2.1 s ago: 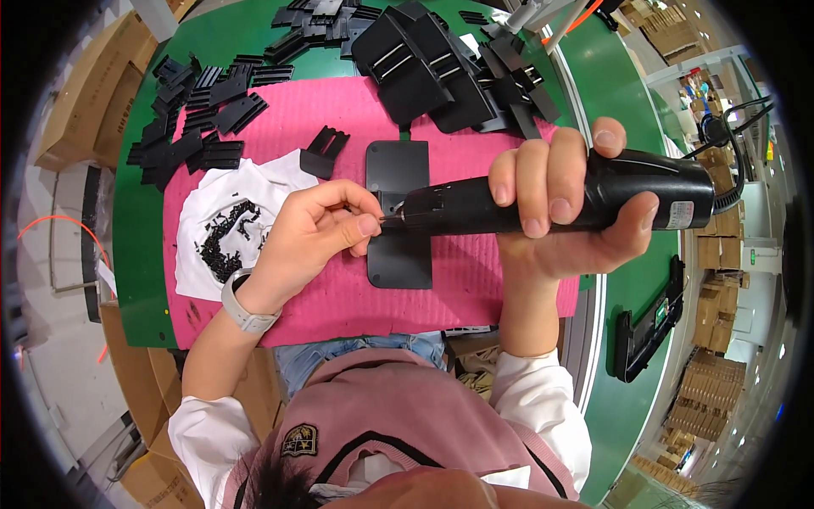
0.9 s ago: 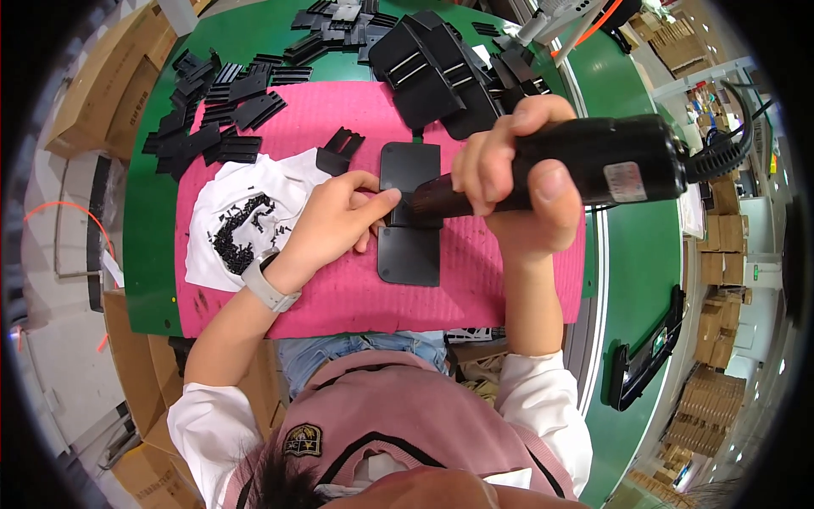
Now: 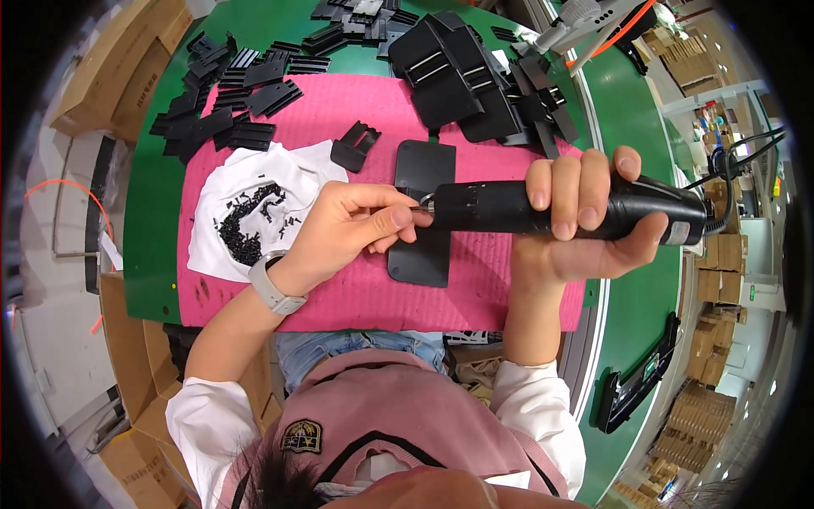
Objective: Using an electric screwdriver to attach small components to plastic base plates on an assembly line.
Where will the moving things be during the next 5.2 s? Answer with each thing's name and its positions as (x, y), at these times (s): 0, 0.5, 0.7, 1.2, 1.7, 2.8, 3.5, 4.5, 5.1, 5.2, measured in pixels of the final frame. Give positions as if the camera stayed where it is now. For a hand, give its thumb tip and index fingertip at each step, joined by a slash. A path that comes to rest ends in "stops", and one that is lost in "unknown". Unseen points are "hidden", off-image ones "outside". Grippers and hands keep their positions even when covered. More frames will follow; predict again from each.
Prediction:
black electric screwdriver: (566, 207) (548, 171) (547, 161) (526, 143) (574, 199) (565, 212) (575, 186) (576, 176) (570, 178) (569, 177)
left hand: (402, 206)/(416, 212) (404, 195)/(389, 185) (404, 207)/(396, 190) (402, 201)/(393, 185) (365, 170)/(373, 160) (391, 220)/(395, 220) (404, 227)/(405, 200) (400, 217)/(392, 193) stops
right hand: (666, 238)/(634, 166) (561, 174)/(518, 114) (491, 174)/(481, 120) (425, 175)/(442, 138) (650, 225)/(611, 142) (652, 238)/(623, 160) (631, 191)/(591, 137) (541, 188)/(527, 145) (528, 187)/(522, 151) (531, 186)/(522, 150)

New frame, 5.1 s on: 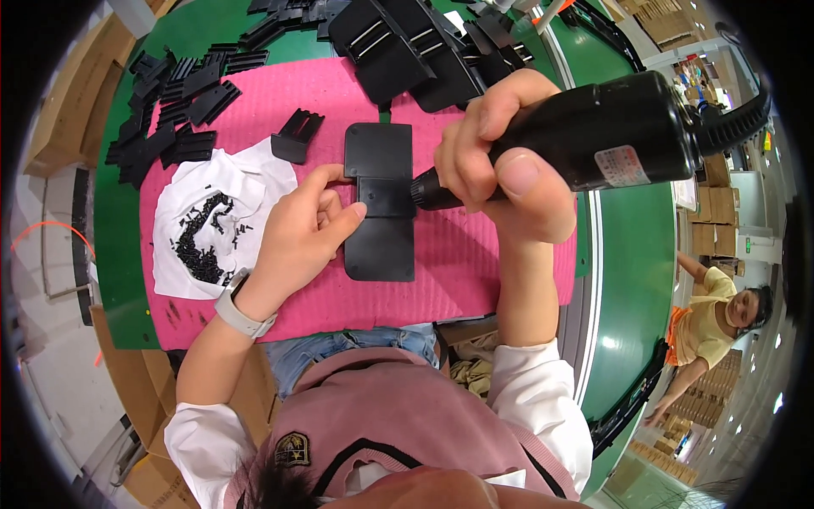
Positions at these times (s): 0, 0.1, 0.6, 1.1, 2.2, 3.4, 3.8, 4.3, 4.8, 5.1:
black electric screwdriver: (553, 143) (551, 141) (600, 163) (569, 172) stops
black plastic base plate: (379, 201) (378, 202) (377, 200) (382, 217) (127, 355) hidden hidden hidden hidden hidden
black plastic base plate: (375, 45) (375, 45) (375, 45) (375, 45) (375, 40) (156, 198) (150, 202) (193, 197) (361, 233) (395, 216)
small black plastic cover: hidden hidden hidden hidden hidden hidden (188, 101) (204, 196) (361, 240) (394, 214)
left hand: (359, 210)/(351, 183) (358, 211)/(350, 184) (360, 211)/(340, 178) (362, 255)/(357, 232) (119, 367)/(125, 351) (129, 205)/(135, 165) (144, 211)/(147, 171) (192, 220)/(185, 166) (255, 243)/(246, 215) (203, 231)/(193, 220)
right hand: (495, 159)/(484, 113) (499, 158)/(485, 111) (570, 165)/(544, 76) (461, 217)/(464, 139) (394, 72)/(429, 43) (216, 106)/(198, 107) (222, 60)/(238, 59) (245, 157)/(261, 156) (395, 219)/(386, 199) (427, 192)/(441, 175)

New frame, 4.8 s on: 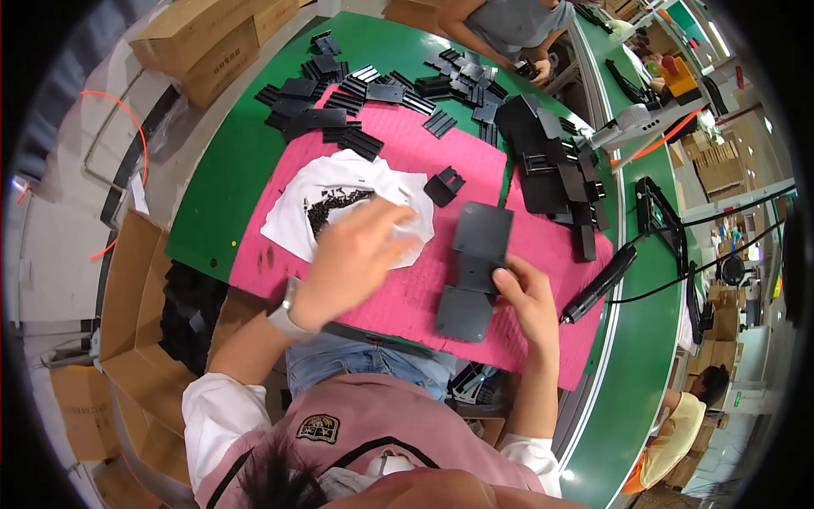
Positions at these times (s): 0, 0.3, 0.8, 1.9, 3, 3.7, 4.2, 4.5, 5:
black electric screwdriver: (600, 284) (600, 284) (597, 284) (632, 290) (626, 259) (612, 258) (606, 269) (616, 303) (616, 310)
black plastic base plate: (474, 271) (490, 272) stops
small black plastic cover: (478, 274) (494, 269) (501, 271) (501, 271) (499, 273) (500, 273) (502, 274) (506, 275) (523, 279)
left hand: (406, 241)/(406, 219) (342, 210)/(340, 197) (331, 179)/(332, 177) (482, 285)/(484, 283) (484, 265)/(469, 234) unknown
right hand: (496, 272)/(486, 258) (513, 265)/(521, 258) (594, 268)/(618, 275) (680, 312)/(669, 258) (595, 262)/(592, 228) (566, 267)/(566, 241) (546, 276)/(558, 252) (611, 332)/(611, 283) (613, 350)/(615, 293)

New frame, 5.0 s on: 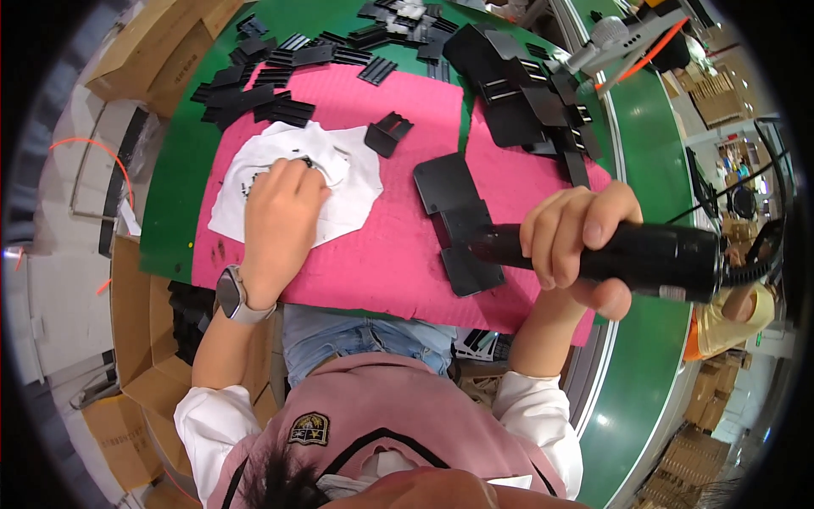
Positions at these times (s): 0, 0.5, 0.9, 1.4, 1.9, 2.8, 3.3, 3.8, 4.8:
black electric screwdriver: (604, 253) (604, 242) (610, 219) (639, 193) (633, 181) (627, 242) stops
small black plastic cover: (463, 223) (472, 222) (477, 221) (483, 221) (483, 222) hidden hidden hidden hidden
black plastic base plate: (528, 74) (528, 74) (528, 74) (528, 74) (528, 74) (528, 74) (528, 74) (514, 69) (330, 96)
left hand: (323, 193)/(318, 189) (417, 230)/(420, 220) (424, 248)/(427, 227) (441, 268)/(451, 223) (440, 264)/(453, 223) (428, 259)/(480, 223) (113, 249)/(114, 266) (118, 211)/(116, 204) (315, 88)/(320, 71)
right hand: (606, 312)/(601, 229) (665, 298)/(649, 223) (658, 236)/(631, 174) (616, 179)/(596, 137) (562, 172)/(558, 156) (594, 229)/(610, 203) (533, 126)/(563, 94) (509, 91)/(536, 57) (412, 44)/(405, 47)

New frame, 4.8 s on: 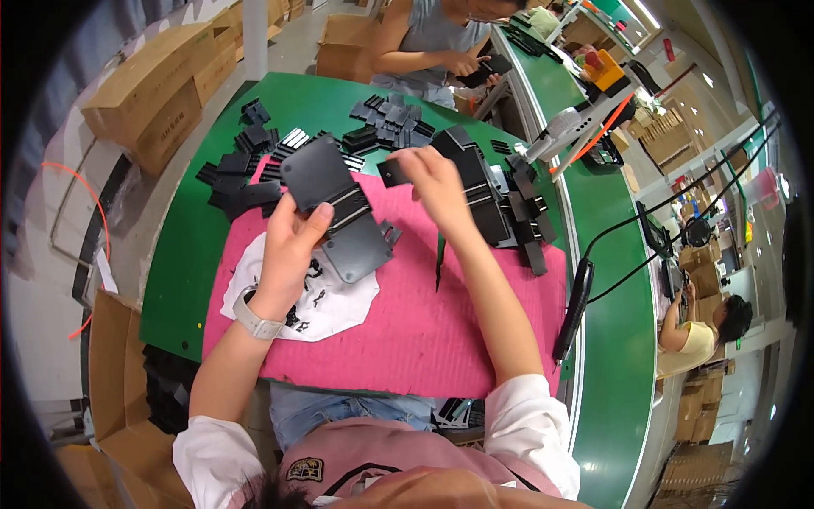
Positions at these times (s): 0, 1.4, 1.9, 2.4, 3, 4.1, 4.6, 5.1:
black electric screwdriver: (574, 309) (574, 309) (574, 309) (574, 304) (595, 337) (580, 301) (572, 293) (572, 304)
black plastic base plate: (336, 210) (435, 316) stops
small black plastic cover: (394, 172) (438, 311) stops
left hand: (325, 203)/(324, 183) (283, 277)/(281, 263) (277, 268)/(270, 267) (327, 265)/(324, 272) (421, 303)/(422, 307) (416, 304)/(413, 302) (423, 314)/(414, 315) (421, 314)/(411, 315)
right hand: (398, 160)/(391, 160) (456, 292)/(473, 265) (546, 291)/(561, 279) (566, 295)/(576, 287) (632, 351)/(609, 301) (575, 290)/(551, 258) (526, 298)/(523, 274) (509, 304)/(515, 278)

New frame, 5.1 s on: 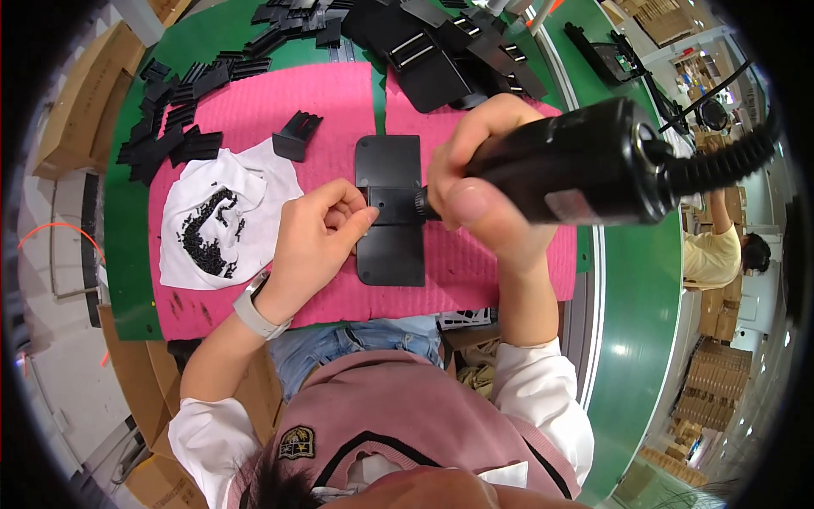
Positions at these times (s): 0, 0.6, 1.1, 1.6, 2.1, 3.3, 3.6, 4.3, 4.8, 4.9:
black electric screwdriver: (560, 165) (539, 179) (520, 174) (510, 134) (501, 131) (581, 177) (554, 105) (562, 182) stops
black plastic base plate: (389, 210) (389, 209) (389, 209) (391, 210) (394, 212) (203, 257) (133, 355) hidden hidden hidden
small black plastic cover: (394, 206) (388, 202) (388, 202) (394, 206) (397, 209) (203, 262) hidden hidden hidden hidden
black plastic base plate: (464, 28) (464, 28) (464, 28) (464, 28) (464, 28) (464, 28) (464, 28) (435, 4) (140, 177) (141, 171)
left hand: (372, 215)/(359, 218) (384, 237)/(376, 224) (376, 237)/(365, 228) (367, 191)/(351, 166) (377, 202)/(366, 191) (162, 271)/(156, 241) (126, 368)/(135, 372) (100, 300)/(98, 280) (139, 163)/(143, 140) (142, 162)/(143, 141)
right hand: (454, 183)/(466, 138) (644, 177)/(581, 110) (612, 163)/(549, 99) (520, 123)/(464, 76) (380, 179)/(402, 127) (555, 153)/(555, 112) (532, 118)/(569, 92) (455, 52)/(474, 11) (211, 100)/(199, 58) (216, 78)/(190, 58)

